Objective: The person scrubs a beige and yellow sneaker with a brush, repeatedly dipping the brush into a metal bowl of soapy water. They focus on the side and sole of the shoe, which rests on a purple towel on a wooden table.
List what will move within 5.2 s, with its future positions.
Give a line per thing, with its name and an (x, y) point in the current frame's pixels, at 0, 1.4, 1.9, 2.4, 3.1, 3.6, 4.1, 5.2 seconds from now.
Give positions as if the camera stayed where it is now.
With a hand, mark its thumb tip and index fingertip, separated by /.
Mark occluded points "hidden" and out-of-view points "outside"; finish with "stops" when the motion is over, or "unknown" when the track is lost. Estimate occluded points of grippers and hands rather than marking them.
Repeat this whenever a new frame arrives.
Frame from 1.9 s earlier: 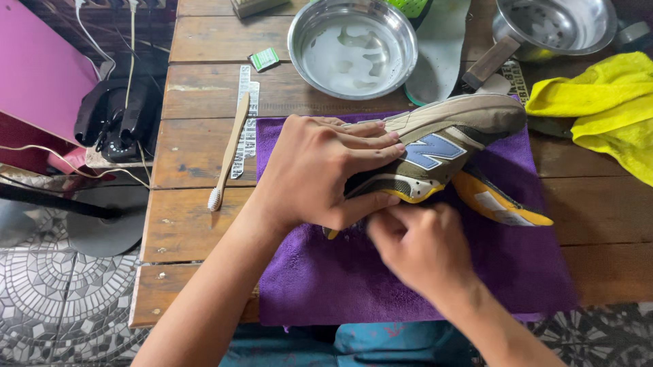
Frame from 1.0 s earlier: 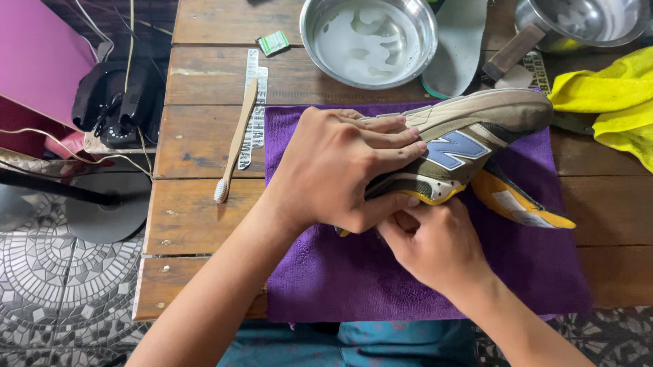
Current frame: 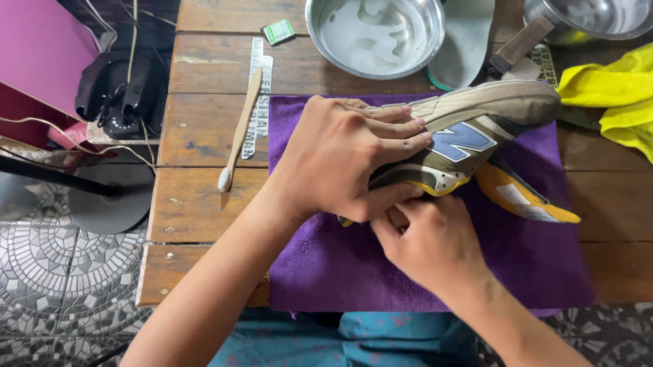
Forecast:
wooden brush with dark bristles: (399, 218) (402, 243) (401, 233) (419, 211) (434, 215) (457, 213) (451, 236) (416, 217)
right hand: (374, 208)/(398, 230) (399, 253)/(396, 212) (386, 232)/(388, 207) (404, 201)/(422, 220) (420, 209)/(442, 217) (439, 210)/(457, 218) (457, 254)/(443, 206) (395, 211)/(416, 219)

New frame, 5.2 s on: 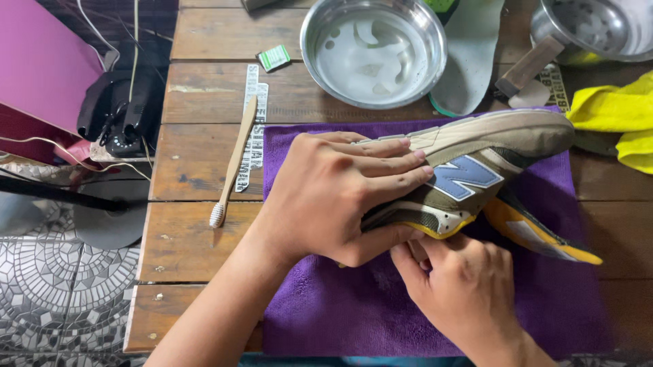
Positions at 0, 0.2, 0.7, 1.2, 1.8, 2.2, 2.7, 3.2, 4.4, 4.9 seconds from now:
beige and yellow sneaker: (453, 179) (450, 179) (452, 184) (449, 186) (453, 190) (454, 180) (448, 186) (448, 186) (448, 192) (449, 195)
wooden brush with dark bristles: (419, 253) (405, 248) (398, 285) outside (424, 17) (413, 39) (398, 55) (396, 58) (430, 58) (468, 65)
left hand: (419, 225)/(434, 177) (420, 230)/(435, 176) (421, 231)/(434, 179) (412, 239)/(438, 184) (412, 225)/(433, 181) (413, 186)/(434, 175) (414, 193)/(429, 182) (412, 195)/(429, 183) (410, 243)/(435, 185) (414, 247)/(434, 188)
right hand: (397, 246)/(419, 255) (380, 244)/(398, 251) (385, 293)/(381, 250) (651, 234)/(644, 252) (429, 29)/(435, 12) (416, 51)/(418, 23) (403, 70)/(402, 43) (402, 73)/(402, 45) (433, 78)/(435, 47) (470, 81)/(467, 62)

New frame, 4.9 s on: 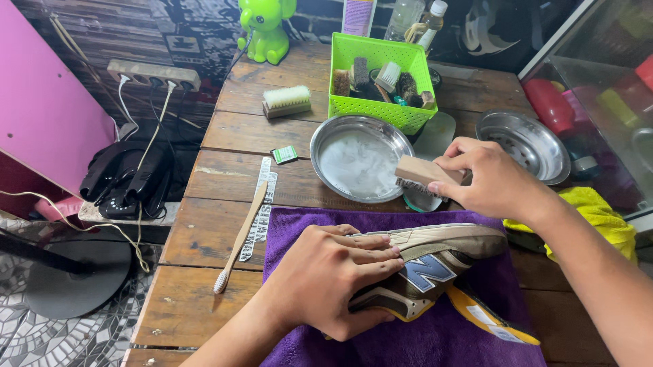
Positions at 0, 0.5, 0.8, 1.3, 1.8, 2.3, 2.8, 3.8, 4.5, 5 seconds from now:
wooden brush with dark bristles: (430, 176) (440, 181) (497, 171) outside (375, 332) (387, 332) (376, 334) (367, 347) (374, 339) (382, 338)
left hand: (392, 315)/(407, 268) (391, 317)/(408, 268) (389, 318)/(407, 266) (392, 302)/(407, 258) (398, 302)/(407, 256) stops
right hand: (431, 188)/(429, 174) (445, 181)/(441, 174) (527, 174)/(499, 173) outside/(480, 352) (375, 330)/(378, 319) (364, 315)/(371, 320) (364, 325)/(370, 342) (355, 340)/(358, 324) (355, 330)/(366, 328) (369, 336)/(375, 316)

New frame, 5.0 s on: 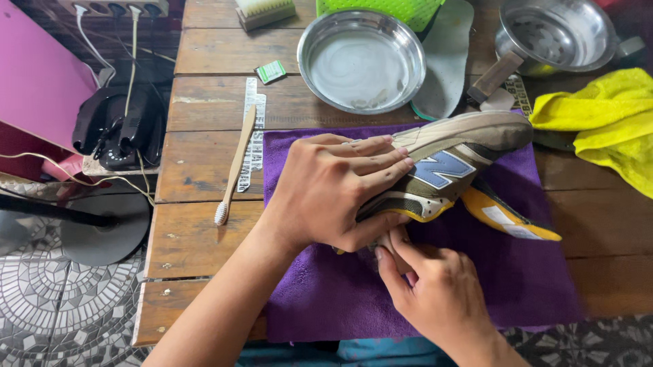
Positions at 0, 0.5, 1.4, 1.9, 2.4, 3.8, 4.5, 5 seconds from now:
wooden brush with dark bristles: (394, 253) (407, 237) (405, 247) (405, 244) (421, 224) (373, 248) (383, 249) (382, 250)
right hand: (381, 252)/(385, 234) (387, 237)/(400, 249) (392, 241)/(398, 238) (391, 247)/(393, 231) (400, 226)/(412, 230) (363, 245)/(369, 235) (366, 246)/(372, 236) (363, 248)/(375, 252)

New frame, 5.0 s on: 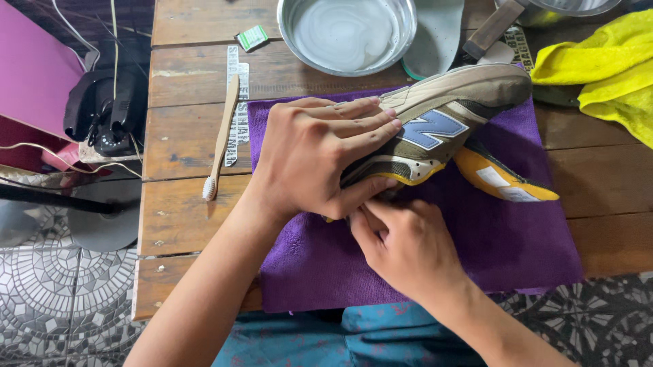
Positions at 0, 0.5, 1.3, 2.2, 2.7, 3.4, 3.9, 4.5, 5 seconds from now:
beige and yellow sneaker: (419, 133) (419, 130) (415, 129) (412, 124) (417, 120) (415, 117) (417, 123) stops
wooden brush with dark bristles: (372, 217) (369, 222) (365, 212) (400, 194) (400, 203) (407, 185) (414, 195) (415, 202) (418, 191)
left hand: (394, 178)/(402, 128) (398, 176)/(402, 124) (395, 174)/(400, 125) (396, 168)/(398, 118) (398, 168)/(400, 119) (397, 165)/(398, 118) (399, 169)/(400, 121) stops
right hand: (353, 216)/(366, 220) (354, 216)/(362, 211) (354, 203)/(373, 219) (384, 188)/(400, 197) (393, 205)/(392, 190) (394, 186)/(398, 187) (401, 195)/(401, 186) (413, 209)/(409, 188) (399, 196)/(409, 192)

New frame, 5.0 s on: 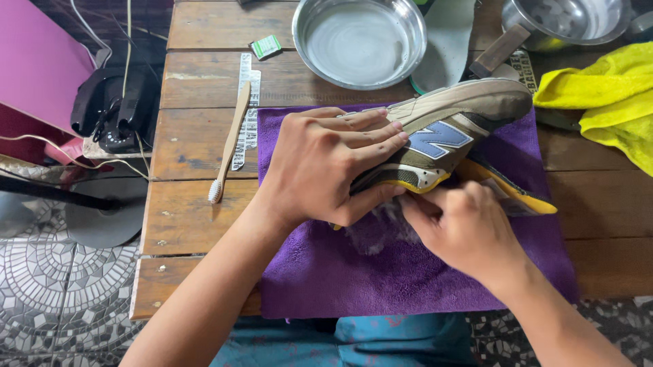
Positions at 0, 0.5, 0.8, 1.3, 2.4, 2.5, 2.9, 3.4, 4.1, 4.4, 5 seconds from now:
wooden brush with dark bristles: (422, 206) (418, 210) (409, 216) (371, 249) (585, 159) (589, 69) outside (383, 29) (382, 40) (378, 47) (379, 42)
left hand: (404, 187)/(410, 141) (406, 183)/(410, 137) (406, 184)/(408, 138) (405, 188)/(408, 140) (401, 190)/(405, 140) (401, 188)/(406, 138) (389, 187)/(410, 144) (380, 161)/(406, 156) (381, 155)/(405, 152) (379, 160)/(405, 155) (382, 161)/(404, 155)
right hand: (404, 210)/(413, 206) (403, 211)/(402, 197) (399, 227)/(398, 201) (364, 251)/(362, 219) (628, 174)/(562, 137) (631, 85)/(568, 101) (425, 8)/outside (392, 42)/(388, 14) (388, 56)/(386, 33) stops

